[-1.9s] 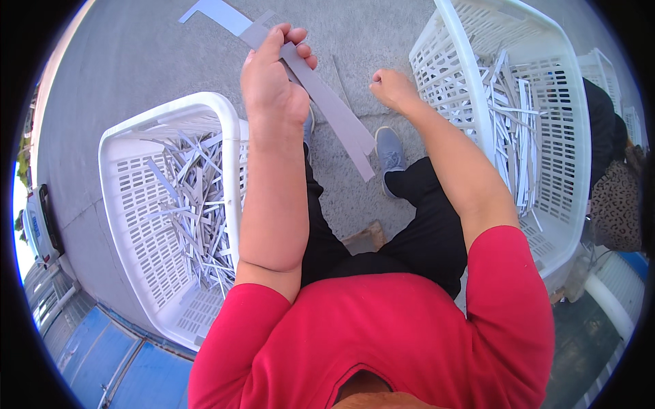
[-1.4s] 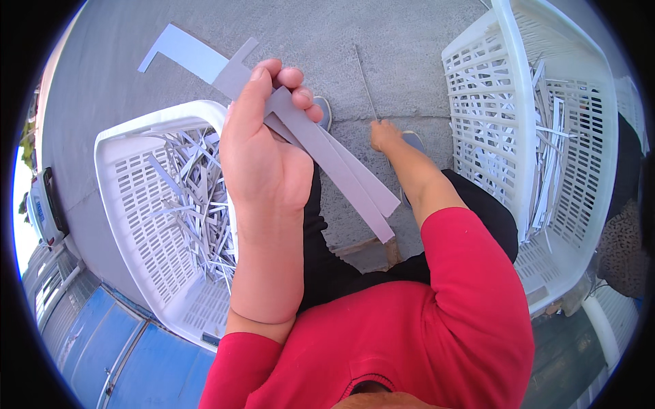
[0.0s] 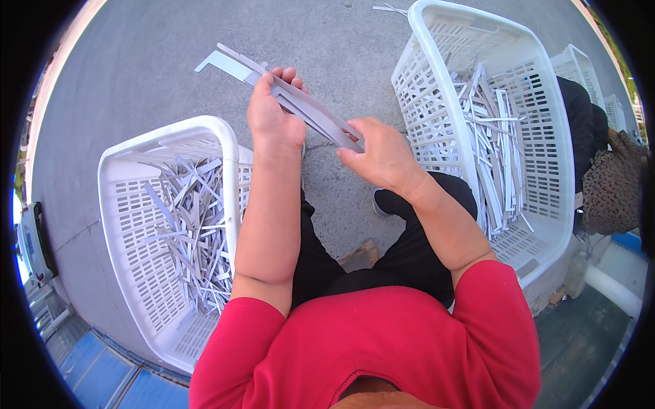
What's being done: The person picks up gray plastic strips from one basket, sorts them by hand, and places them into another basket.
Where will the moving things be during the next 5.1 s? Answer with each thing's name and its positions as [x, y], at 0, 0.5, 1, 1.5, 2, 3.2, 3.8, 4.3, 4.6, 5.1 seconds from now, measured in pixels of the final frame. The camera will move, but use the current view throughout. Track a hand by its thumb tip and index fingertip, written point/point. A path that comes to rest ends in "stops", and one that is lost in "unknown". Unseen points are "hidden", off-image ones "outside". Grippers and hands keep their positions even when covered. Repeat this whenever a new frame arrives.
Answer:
bunch of wide gray plastic strips: [287, 96] [309, 86] [314, 89] [308, 91] [309, 82] [507, 82] hidden hidden hidden hidden
thin gray plastic strip: [293, 91] [345, 60] [377, 40] hidden hidden hidden hidden hidden hidden hidden
left hand: [267, 77]/[279, 72] [281, 64]/[298, 56] [275, 68]/[294, 60] [271, 68]/[289, 62] [269, 67]/[292, 59] [300, 82]/[318, 83] [242, 298]/[230, 293] [266, 301]/[245, 292] [229, 282]/[223, 271] [211, 267]/[190, 267]
right hand: [343, 153]/[351, 131] [358, 127]/[365, 120] [372, 112]/[376, 110] [482, 78]/[474, 78] [359, 110]/[362, 108] [471, 75]/[459, 73] [384, 133]/[383, 124] [242, 256]/[236, 248] [218, 264]/[222, 252] [218, 262]/[223, 259]

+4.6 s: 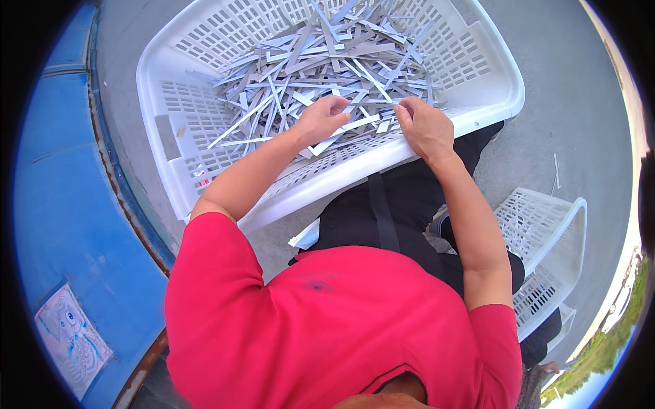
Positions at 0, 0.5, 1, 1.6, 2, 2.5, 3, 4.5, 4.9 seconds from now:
bunch of gray plastic strips: hidden hidden [305, 56] [350, 93] [333, 63] [266, 28] outside [571, 137] [558, 126]
straight gray plastic strip: hidden hidden hidden hidden hidden hidden hidden [576, 173] [583, 192]
long pale plastic strip: hidden hidden hidden hidden hidden hidden hidden [583, 129] [575, 152]
L-shaped pale plastic strip: hidden hidden hidden hidden hidden hidden hidden [584, 126] [569, 115]
left hand: [349, 118]/[345, 104] [300, 81]/[286, 56] [308, 79]/[297, 61] [337, 121]/[331, 108] [316, 95]/[305, 84] [285, 49]/[284, 58] [305, 4]/[307, 3] [574, 140]/[576, 140] [563, 131]/[565, 127]
right hand: [401, 107]/[407, 107] [406, 107]/[413, 114] [410, 110]/[414, 113] [410, 106]/[412, 111] [421, 106]/[418, 108] [478, 195]/[475, 193] [482, 200]/[480, 198] [563, 185]/[553, 180] [569, 202]/[564, 196]

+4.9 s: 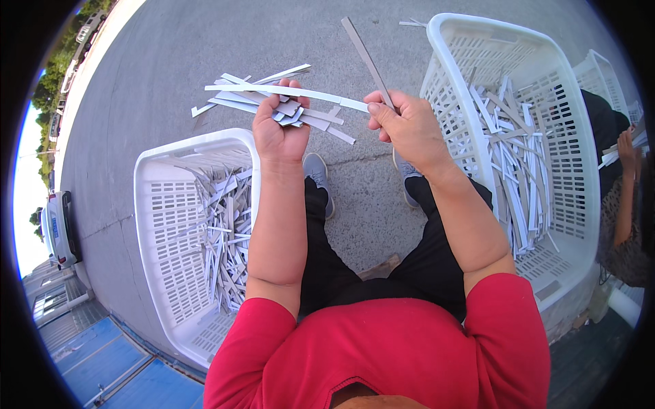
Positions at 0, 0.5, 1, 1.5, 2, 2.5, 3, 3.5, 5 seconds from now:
bunch of gray plastic strips: [272, 104] [295, 90] [324, 95] [307, 100] [310, 100] [317, 102] [333, 106] [346, 103] [343, 100]
thin bent gray plastic strip: hidden [325, 66] [361, 87] [358, 76] [504, 85] hidden hidden hidden hidden
straight gray plastic strip: hidden hidden [339, 65] [337, 69] [357, 73] [372, 81] hidden hidden hidden
wide gray plastic strip: hidden hidden hidden hidden [309, 84] [319, 89] [336, 94] [363, 100] hidden
L-shaped pale plastic strip: [256, 84] [298, 52] [320, 46] [303, 60] [311, 64] [318, 63] [339, 61] hidden [370, 45]
left hand: [277, 96]/[278, 85] [307, 102]/[315, 85] [331, 119]/[349, 105] [318, 103]/[332, 93] [328, 113]/[335, 101] [335, 115]/[342, 105] [350, 124]/[359, 113] [354, 115]/[369, 123] [349, 118]/[360, 104]
right hand: [375, 105]/[371, 104] [468, 68]/[454, 72] [367, 98]/[375, 78] [368, 90]/[373, 79] [506, 73]/[492, 66] [368, 81]/[359, 89] [411, 65]/[403, 68] [359, 94]/[362, 99] [407, 67]/[409, 69]

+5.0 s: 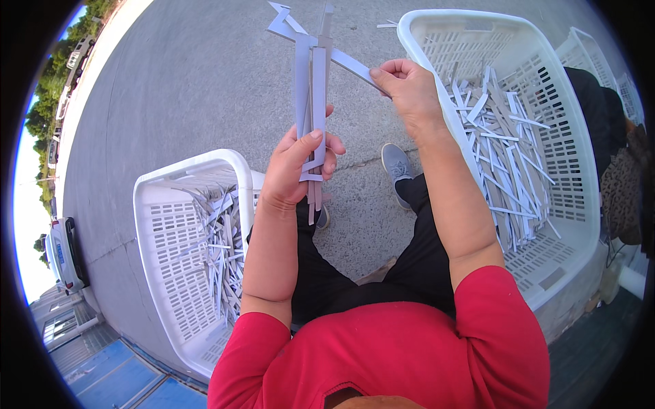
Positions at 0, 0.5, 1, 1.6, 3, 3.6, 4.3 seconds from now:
bunch of gray plastic strips: [312, 112] [324, 110] [351, 114] [347, 112] [329, 112] [343, 113] [330, 112]
L-shaped pale plastic strip: [334, 55] [356, 33] [386, 25] [340, 49] hidden hidden hidden
left hand: [318, 130]/[331, 114] [330, 134]/[339, 122] [347, 146]/[354, 140] [339, 152]/[343, 136] [331, 137]/[337, 128] [328, 146]/[356, 136] [324, 134]/[345, 122]
right hand: [374, 71]/[378, 73] [388, 61]/[392, 65] [401, 58]/[401, 55] [379, 81]/[375, 77] [339, 81]/[337, 92] [374, 61]/[346, 62] [456, 59]/[439, 60]

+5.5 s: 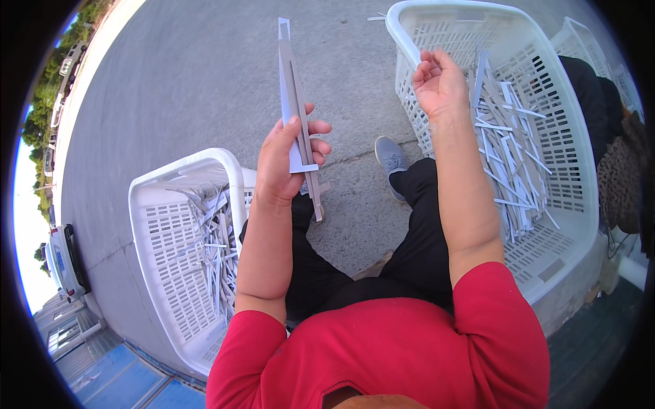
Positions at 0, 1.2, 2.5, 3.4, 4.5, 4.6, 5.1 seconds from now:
bunch of gray plastic strips: [297, 121] [288, 119] [306, 116] [348, 91] hidden hidden hidden
left hand: [294, 118]/[309, 109] [294, 124]/[299, 117] [316, 128]/[323, 127] [338, 135]/[345, 133] [232, 222]/[225, 219] [234, 227]/[226, 222] [236, 240]/[223, 224]
right hand: [433, 47]/[426, 52] [448, 43]/[439, 46] [311, 97]/[314, 104] [364, 55]/[358, 62] [273, 128]/[274, 127] [273, 132]/[274, 130] [278, 148]/[280, 146]

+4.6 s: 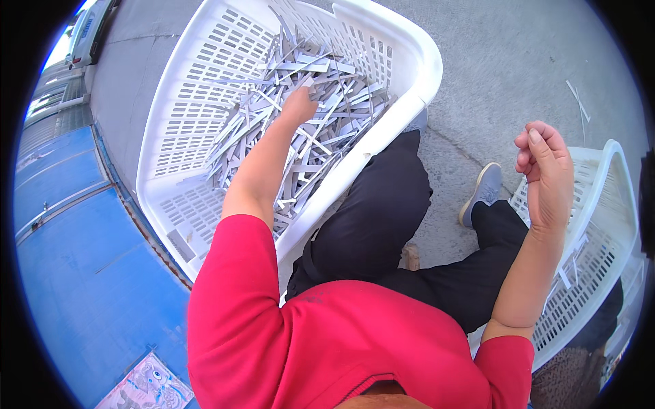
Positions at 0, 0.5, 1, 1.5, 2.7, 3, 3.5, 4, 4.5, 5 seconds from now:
bunch of gray plastic strips: hidden hidden hidden [301, 117] [177, 142] [141, 139] [490, 136] [489, 115] [511, 175] [509, 172]
L-shaped pale plastic strip: hidden hidden hidden hidden [142, 98] [77, 144] [536, 60] [513, 37] [574, 143] [627, 226]
left hand: [315, 101]/[309, 89] [297, 111]/[299, 85] [303, 122]/[315, 98] [303, 144]/[309, 115] [186, 138]/[181, 130] [120, 138]/[118, 126] [510, 95]/[515, 86] [502, 70]/[502, 63] [540, 157]/[537, 155] [536, 153]/[533, 153]
right hand: [535, 133]/[529, 127] [512, 138]/[507, 133] [500, 141]/[496, 134] [481, 141]/[477, 136] [487, 170]/[491, 155] [490, 181]/[494, 166] [563, 177]/[537, 168] [507, 168]/[489, 161] [564, 150]/[550, 149] [624, 214]/[618, 205]

